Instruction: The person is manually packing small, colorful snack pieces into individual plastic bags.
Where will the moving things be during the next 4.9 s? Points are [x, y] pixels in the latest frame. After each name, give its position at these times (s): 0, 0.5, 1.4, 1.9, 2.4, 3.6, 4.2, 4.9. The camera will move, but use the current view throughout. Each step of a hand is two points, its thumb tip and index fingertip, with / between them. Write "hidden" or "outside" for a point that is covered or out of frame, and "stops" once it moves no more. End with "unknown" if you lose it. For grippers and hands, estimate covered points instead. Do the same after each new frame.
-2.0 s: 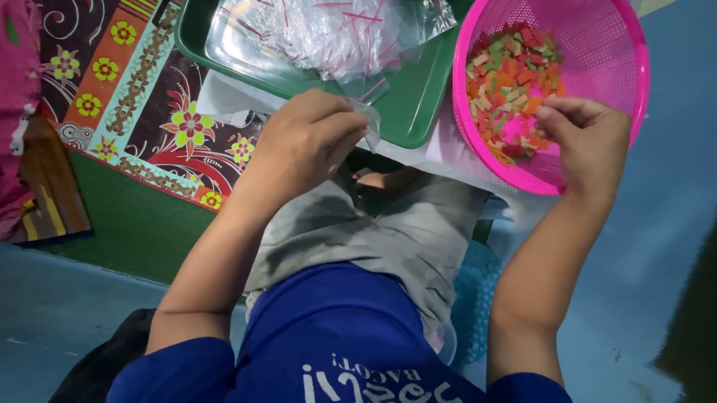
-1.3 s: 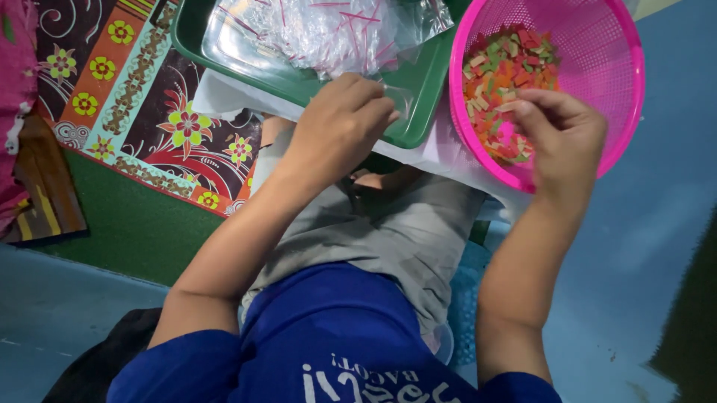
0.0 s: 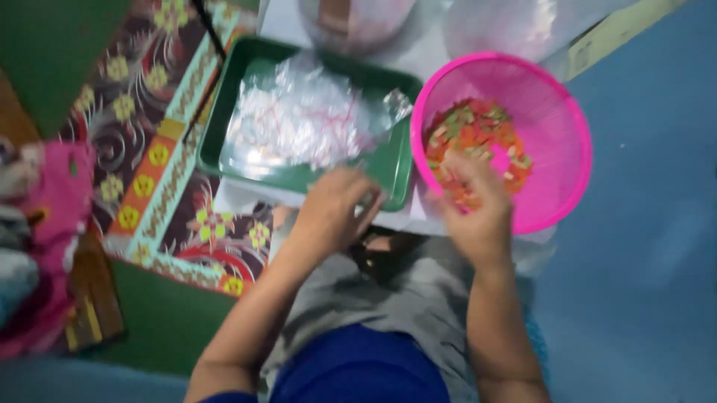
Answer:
small clear zip bag: [370, 204] [387, 243] [389, 189] hidden hidden hidden hidden hidden
small clear zip bag: hidden hidden hidden hidden hidden [314, 172] [376, 255] [376, 253]
left hand: [377, 199]/[375, 194] [383, 245]/[390, 229] [318, 248]/[320, 237] [310, 290]/[311, 283] [304, 261]/[306, 252] [311, 180]/[311, 171] [364, 262]/[365, 252] [371, 259]/[355, 255]
right hand: [427, 192]/[445, 161] [392, 250]/[395, 241] [431, 182]/[430, 182] outside [349, 294]/[341, 281] [354, 299]/[345, 286] [367, 265]/[373, 237] [382, 259]/[381, 248]

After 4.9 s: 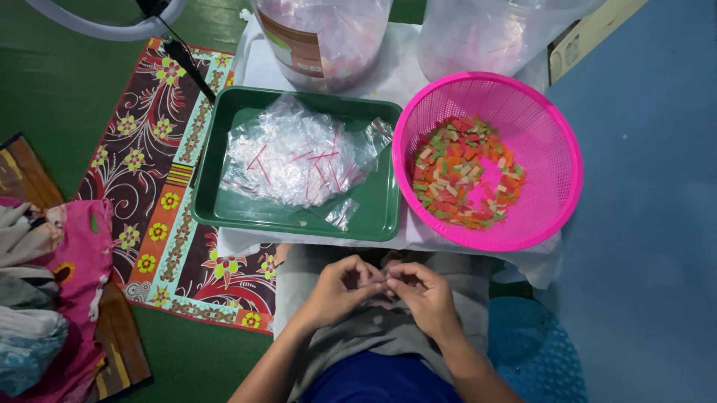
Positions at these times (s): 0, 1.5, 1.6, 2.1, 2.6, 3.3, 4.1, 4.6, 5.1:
small clear zip bag: [384, 281] [382, 286] [382, 282] [384, 278] [388, 306] [362, 270] [356, 205] [355, 212] [355, 216]
pinch of colorful snack pieces: hidden hidden hidden hidden hidden [445, 198] [428, 190] [359, 203] [354, 212]
left hand: [378, 289]/[361, 287] [376, 299]/[374, 297] [378, 298]/[373, 299] [379, 298]/[385, 292] [375, 308]/[370, 306] [358, 279]/[357, 277] [353, 216]/[350, 212] [354, 217]/[338, 206] [354, 219]/[337, 209]
right hand: [392, 286]/[390, 274] [380, 300]/[385, 291] [384, 296]/[382, 290] [392, 291]/[398, 288] [403, 301]/[396, 291] [456, 209]/[456, 200] [435, 195]/[436, 176] [365, 207]/[358, 187] [355, 207]/[349, 190]

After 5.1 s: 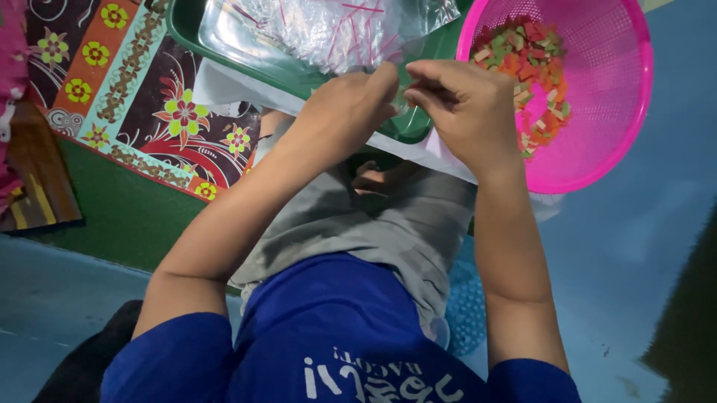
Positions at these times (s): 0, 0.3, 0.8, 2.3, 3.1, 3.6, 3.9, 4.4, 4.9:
small clear zip bag: [401, 105] [402, 107] [405, 152] [385, 184] hidden hidden hidden hidden hidden
pinch of colorful snack pieces: [407, 98] [407, 100] [401, 139] hidden hidden hidden hidden hidden hidden
left hand: [391, 111]/[379, 90] [393, 114]/[384, 96] [394, 158]/[400, 149] [372, 180]/[377, 176] [364, 200]/[371, 190] [350, 206]/[350, 197] [356, 134]/[357, 124] [400, 81]/[396, 71] [427, 27]/[422, 29]
right hand: [408, 94]/[412, 66] [409, 91]/[411, 69] [405, 162]/[418, 140] [397, 186]/[400, 184] outside [390, 129]/[396, 108] [395, 232]/[391, 222] [390, 220]/[389, 205] [378, 235]/[376, 214]

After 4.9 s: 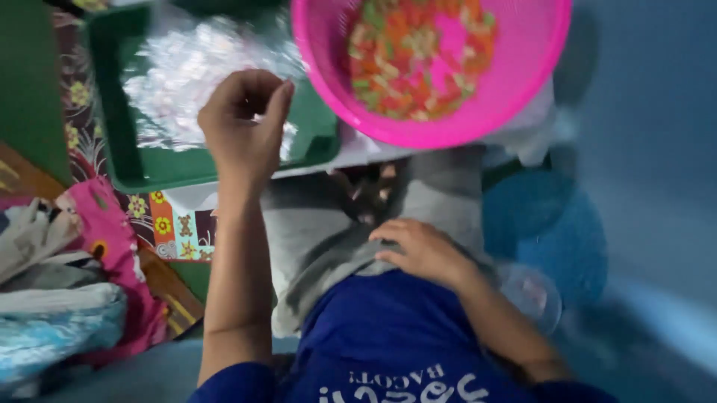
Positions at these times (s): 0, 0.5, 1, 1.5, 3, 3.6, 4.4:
small clear zip bag: [287, 141] [283, 121] [283, 124] [351, 188] [376, 233] [348, 221] [282, 161]
left hand: [285, 88]/[279, 94] [285, 134]/[273, 127] [284, 137]/[283, 136] [351, 197]/[356, 192] [364, 244]/[363, 243] [341, 231]/[342, 225] [280, 149]/[279, 143]
right hand: [383, 257]/[374, 238] [376, 257]/[371, 233] [376, 245]/[369, 231] [374, 224]/[374, 214] [391, 230]/[389, 232] [441, 102]/[428, 81] [458, 35]/[465, 5]

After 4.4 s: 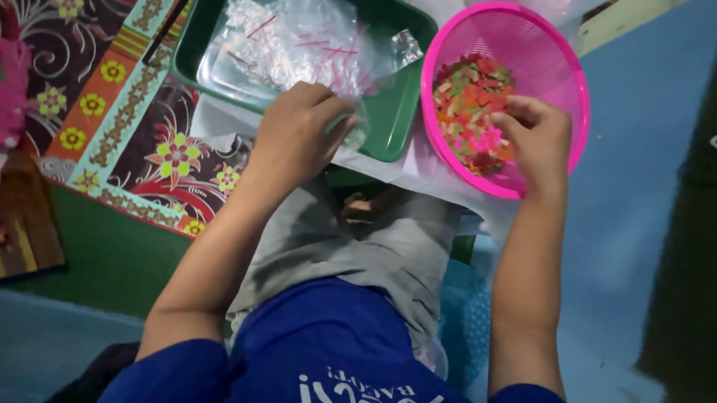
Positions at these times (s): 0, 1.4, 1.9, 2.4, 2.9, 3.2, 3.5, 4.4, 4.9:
small clear zip bag: [354, 125] [367, 122] [366, 111] [366, 129] [369, 170] [368, 172] [361, 171] hidden hidden
pinch of colorful snack pieces: [500, 114] [365, 109] [364, 117] [362, 144] [362, 186] hidden hidden hidden hidden
left hand: [349, 117]/[355, 111] [360, 116]/[352, 95] [358, 121]/[355, 104] [362, 130]/[352, 123] [367, 163]/[368, 147] [365, 166]/[361, 163] [353, 176]/[350, 172] [321, 197]/[323, 189] [313, 158]/[312, 150]
right hand: [492, 118]/[504, 102] [376, 112]/[372, 86] [377, 104]/[371, 83] [411, 143]/[421, 100] [376, 166]/[378, 157] [371, 166]/[372, 161] [367, 172]/[367, 172] unknown

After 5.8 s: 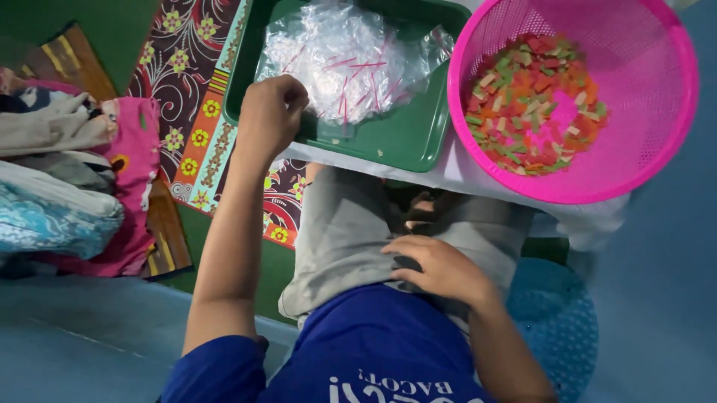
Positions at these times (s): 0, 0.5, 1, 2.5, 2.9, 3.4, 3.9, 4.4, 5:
small clear zip bag: [305, 107] [401, 215] [403, 233] [395, 214] [396, 220] [397, 239] [384, 224] [381, 209] [367, 166]
left hand: [301, 104]/[302, 97] [388, 220]/[388, 218] [392, 238]/[397, 226] [393, 235]/[392, 234] [388, 231]/[386, 225] [381, 255]/[388, 243] [368, 233]/[371, 229] [366, 215]/[369, 211] [354, 180]/[353, 169]
right hand: [398, 276]/[386, 252] [416, 217]/[420, 203] [415, 245]/[411, 226] [402, 234]/[403, 225] [403, 234]/[407, 226] [406, 244]/[410, 241] [401, 248]/[402, 231] [492, 154]/[501, 107] [508, 121]/[502, 107]

